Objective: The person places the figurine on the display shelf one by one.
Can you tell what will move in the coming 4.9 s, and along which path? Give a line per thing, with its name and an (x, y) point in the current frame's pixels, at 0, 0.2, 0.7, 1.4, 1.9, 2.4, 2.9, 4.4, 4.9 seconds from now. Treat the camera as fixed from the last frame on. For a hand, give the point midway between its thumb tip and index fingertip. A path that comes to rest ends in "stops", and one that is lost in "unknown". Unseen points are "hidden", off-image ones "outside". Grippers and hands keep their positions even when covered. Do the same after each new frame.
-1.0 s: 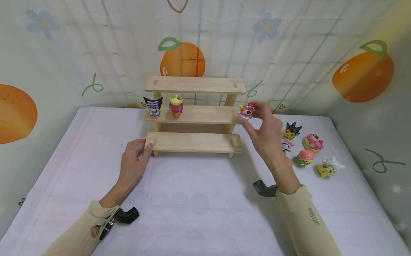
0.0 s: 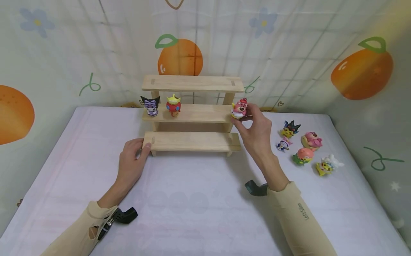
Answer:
pink bear figurine in white and yellow outfit: (240, 109) (238, 108) (225, 108) (206, 106) stops
right hand: (248, 113) (247, 113) (236, 112) (218, 112) (215, 111) (217, 112) (225, 114) (307, 128) (339, 136)

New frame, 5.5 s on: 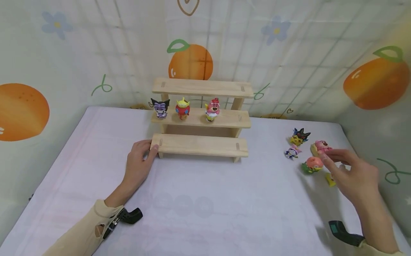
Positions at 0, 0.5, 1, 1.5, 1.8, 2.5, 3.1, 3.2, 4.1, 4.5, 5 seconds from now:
yellow figurine with pink hood and green outfit: (313, 166) (312, 165) (313, 165) (316, 162) (317, 160) (308, 157) (287, 160) (285, 160) (272, 156) (260, 148) (250, 143)
right hand: (332, 153) (322, 162) (321, 162) (324, 161) (327, 158) (319, 153) (298, 158) (296, 158) (283, 153) (271, 146) (261, 141)

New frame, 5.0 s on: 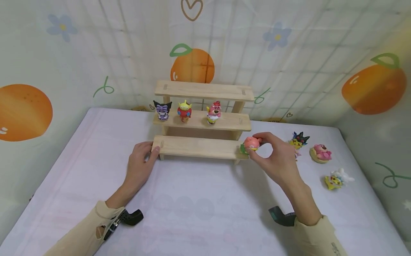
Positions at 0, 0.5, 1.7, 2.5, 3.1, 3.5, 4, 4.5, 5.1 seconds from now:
yellow figurine with pink hood and green outfit: (250, 145) (245, 139) (243, 119) (240, 115) stops
right hand: (262, 143) (258, 137) (256, 118) (252, 117) (252, 117) (254, 121) (272, 126) (300, 138) (301, 146)

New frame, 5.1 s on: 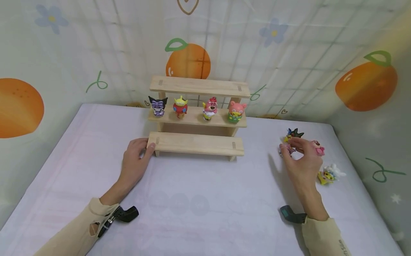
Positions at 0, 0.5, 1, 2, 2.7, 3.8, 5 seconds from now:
small purple and white figurine with pink hat: (286, 149) (288, 150) (287, 150) (266, 150) (258, 150) (244, 148) (227, 145)
right hand: (295, 142) (293, 147) (293, 147) (274, 149) (264, 149) (255, 146) (241, 146)

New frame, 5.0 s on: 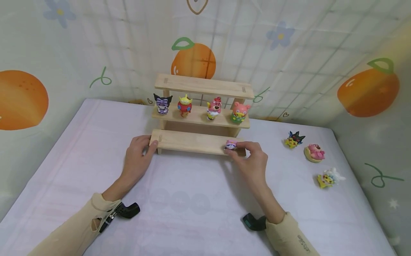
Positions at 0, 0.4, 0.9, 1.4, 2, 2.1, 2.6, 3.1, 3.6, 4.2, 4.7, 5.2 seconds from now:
small purple and white figurine with pink hat: (231, 145) (222, 144) (208, 140) (195, 139) (176, 137) (173, 137) (163, 135) stops
right hand: (243, 147) (235, 146) (221, 142) (208, 141) (191, 140) (188, 139) (179, 138) (175, 137) (175, 138) (175, 140) (190, 143) (210, 142)

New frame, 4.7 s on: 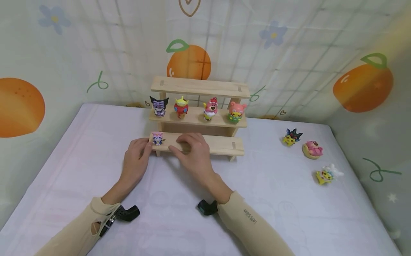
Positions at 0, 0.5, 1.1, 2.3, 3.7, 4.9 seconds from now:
right hand: (188, 144) (208, 142) (226, 142) (270, 147) (336, 159) (335, 170)

